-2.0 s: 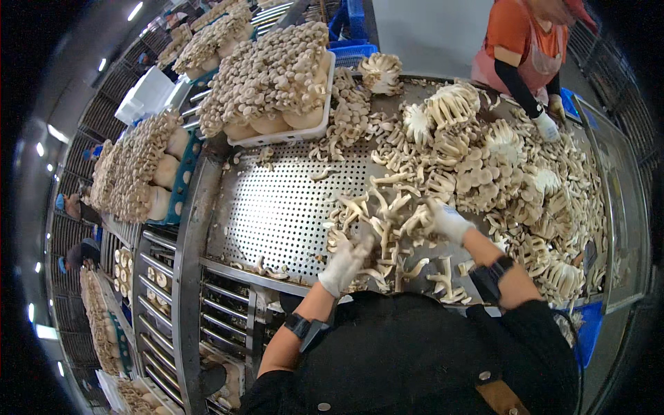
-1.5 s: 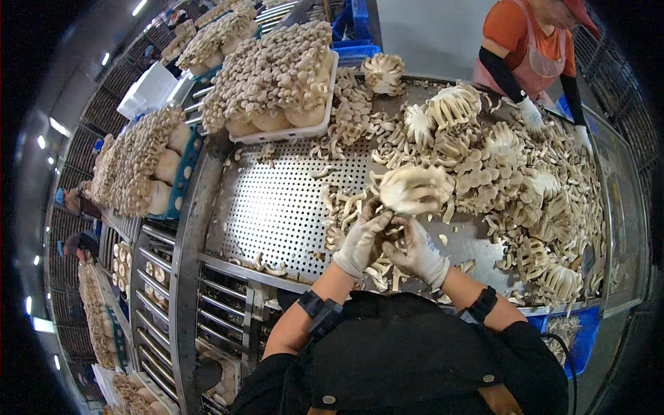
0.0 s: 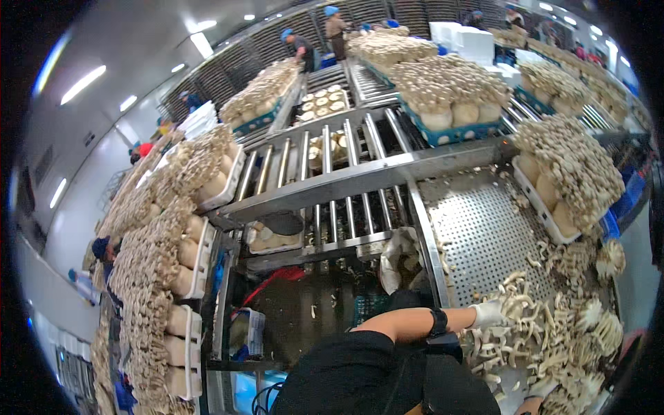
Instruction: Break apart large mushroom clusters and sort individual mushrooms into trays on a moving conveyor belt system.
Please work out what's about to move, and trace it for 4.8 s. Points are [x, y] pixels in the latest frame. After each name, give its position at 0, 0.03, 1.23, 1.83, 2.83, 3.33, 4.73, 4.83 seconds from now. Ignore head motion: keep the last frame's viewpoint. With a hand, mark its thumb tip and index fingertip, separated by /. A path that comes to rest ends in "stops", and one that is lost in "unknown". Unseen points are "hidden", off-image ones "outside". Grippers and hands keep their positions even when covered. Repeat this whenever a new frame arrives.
white tray of mushrooms topped with an upturned cluster: [202, 171] [202, 171] [193, 155] [218, 138] [346, 100] [367, 108] [423, 108] [421, 102]
left hand: [494, 324]/[503, 305] [498, 321]/[505, 300] [233, 191]/[226, 196] [286, 170]/[280, 178] [332, 172]/[338, 175] [322, 169]/[329, 170] [377, 139]/[381, 139] [354, 156]/[356, 152]
right hand: [557, 370]/[554, 365] [557, 374]/[556, 370] [444, 253]/[470, 245] [447, 259]/[464, 246] [434, 261]/[452, 245] [425, 263]/[447, 247] [427, 258]/[448, 243] [427, 255]/[446, 242]

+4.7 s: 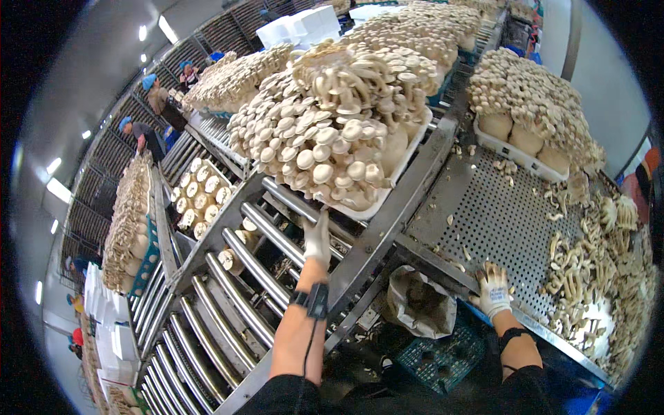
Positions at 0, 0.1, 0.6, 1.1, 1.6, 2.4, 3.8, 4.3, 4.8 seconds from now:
white tray of mushrooms topped with an upturned cluster: [337, 133] [322, 120] stops
green tray of mushrooms: outside outside outside outside outside outside [207, 285] [252, 255] [265, 266]
left hand: [317, 216]/[315, 210] [308, 263]/[302, 252] [177, 397]/[171, 395] [123, 402]/[123, 405] outside outside [262, 389]/[264, 381] [214, 360]/[216, 349] [211, 384]/[212, 374]
right hand: [471, 300]/[479, 271] [469, 298]/[478, 271] [450, 280]/[459, 250] [312, 294]/[314, 272] [274, 292]/[272, 274] [256, 291]/[255, 271] [303, 342]/[296, 326] [264, 344]/[254, 337] [318, 306]/[301, 305]

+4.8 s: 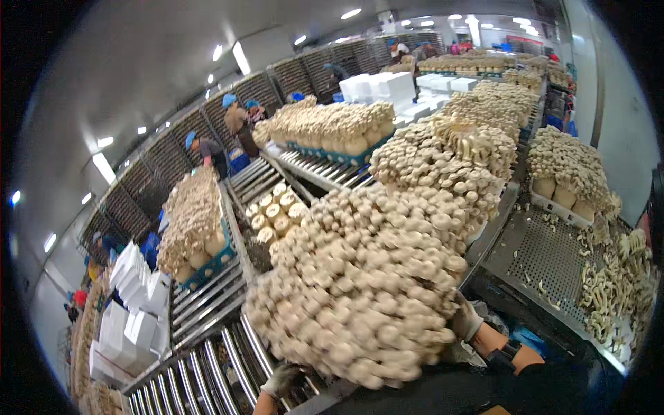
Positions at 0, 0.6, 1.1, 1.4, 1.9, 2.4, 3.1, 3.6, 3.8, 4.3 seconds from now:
green tray of mushrooms: [358, 285] [423, 307] [502, 315] [548, 289] [569, 259] [563, 254] [572, 252] [585, 251] [573, 248] [573, 248]
left hand: [298, 382]/[306, 370] [298, 332]/[303, 325] [447, 307]/[450, 300] [489, 281]/[490, 277] [502, 269]/[504, 267] [524, 340]/[518, 343] [557, 324]/[551, 325] [564, 309]/[561, 308] [538, 313]/[536, 308] [599, 332]/[591, 331]
right hand: [452, 291]/[436, 293] [500, 319]/[486, 316] [577, 343]/[569, 335] [598, 327]/[592, 320] [593, 330]/[590, 325] [587, 335]/[592, 328] [616, 321]/[619, 311] [604, 324]/[606, 312] [619, 327]/[623, 315] [610, 323]/[610, 319]

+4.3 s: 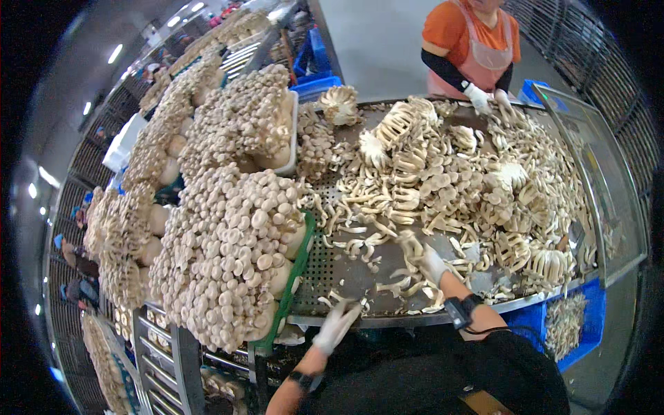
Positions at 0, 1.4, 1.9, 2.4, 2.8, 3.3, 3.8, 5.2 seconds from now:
large grey-capped mushroom cluster: [444, 185] [444, 189] [423, 230] [435, 227] [432, 219] [442, 224] [422, 243] hidden
white-stemmed half mushroom cluster: hidden hidden hidden [393, 249] [406, 270] [415, 286] [444, 286] [477, 250]
left hand: [360, 310]/[356, 303] [382, 256]/[367, 245] [429, 250]/[423, 219] [385, 271]/[374, 260] [407, 291]/[399, 274] [399, 303]/[391, 292] [436, 261]/[427, 234] [492, 273]/[494, 254]
right hand: [407, 263]/[410, 252] [451, 195]/[444, 177] [448, 239]/[445, 221] [464, 239]/[460, 221] [421, 265]/[410, 251] [453, 247]/[442, 244] [450, 246]/[452, 219] [511, 280]/[515, 258]

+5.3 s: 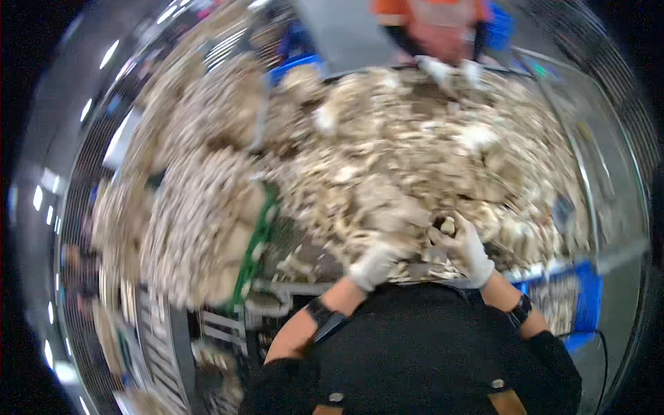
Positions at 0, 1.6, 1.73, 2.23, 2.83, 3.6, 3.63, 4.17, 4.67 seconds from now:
white-stemmed half mushroom cluster: [392, 207] [377, 196] [377, 196] [377, 196] [387, 192] [364, 210] [363, 208] [373, 204] [372, 204]
left hand: [403, 260]/[420, 244] [416, 267]/[421, 253] [405, 261]/[409, 250] [323, 240]/[312, 234] [378, 239]/[363, 214] [364, 225]/[359, 212] [366, 226]/[361, 213] [363, 227]/[361, 218] [366, 227]/[364, 218]
right hand: [431, 239]/[435, 217] [412, 261]/[406, 251] [409, 254]/[406, 244] [372, 255]/[364, 238] [393, 220]/[384, 205] [381, 215]/[377, 201] [382, 213]/[377, 198] [383, 208]/[375, 195] [386, 212]/[380, 201]

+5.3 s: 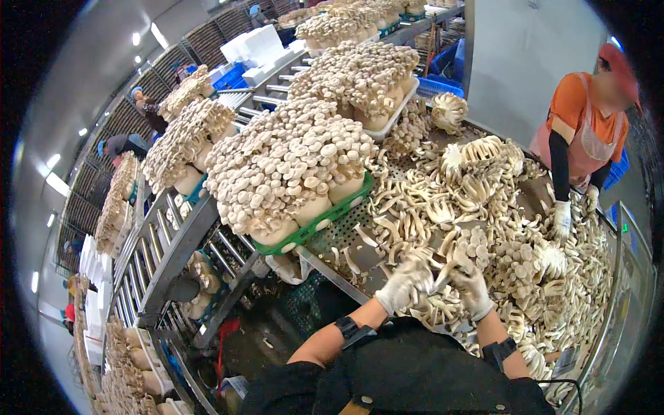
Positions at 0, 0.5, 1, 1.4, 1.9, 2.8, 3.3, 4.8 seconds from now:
left hand: [423, 275]/[426, 268] [436, 286]/[442, 277] [435, 291]/[443, 287] [412, 272]/[414, 260] [384, 247]/[382, 241] [424, 274]/[412, 250] [442, 300]/[445, 280] [464, 258]/[464, 244]
right hand: [455, 275]/[454, 261] [446, 287]/[443, 275] [445, 285]/[439, 271] [421, 252]/[412, 251] [391, 243]/[383, 231] [421, 246]/[406, 226] [471, 278]/[468, 261] [468, 289]/[476, 270]

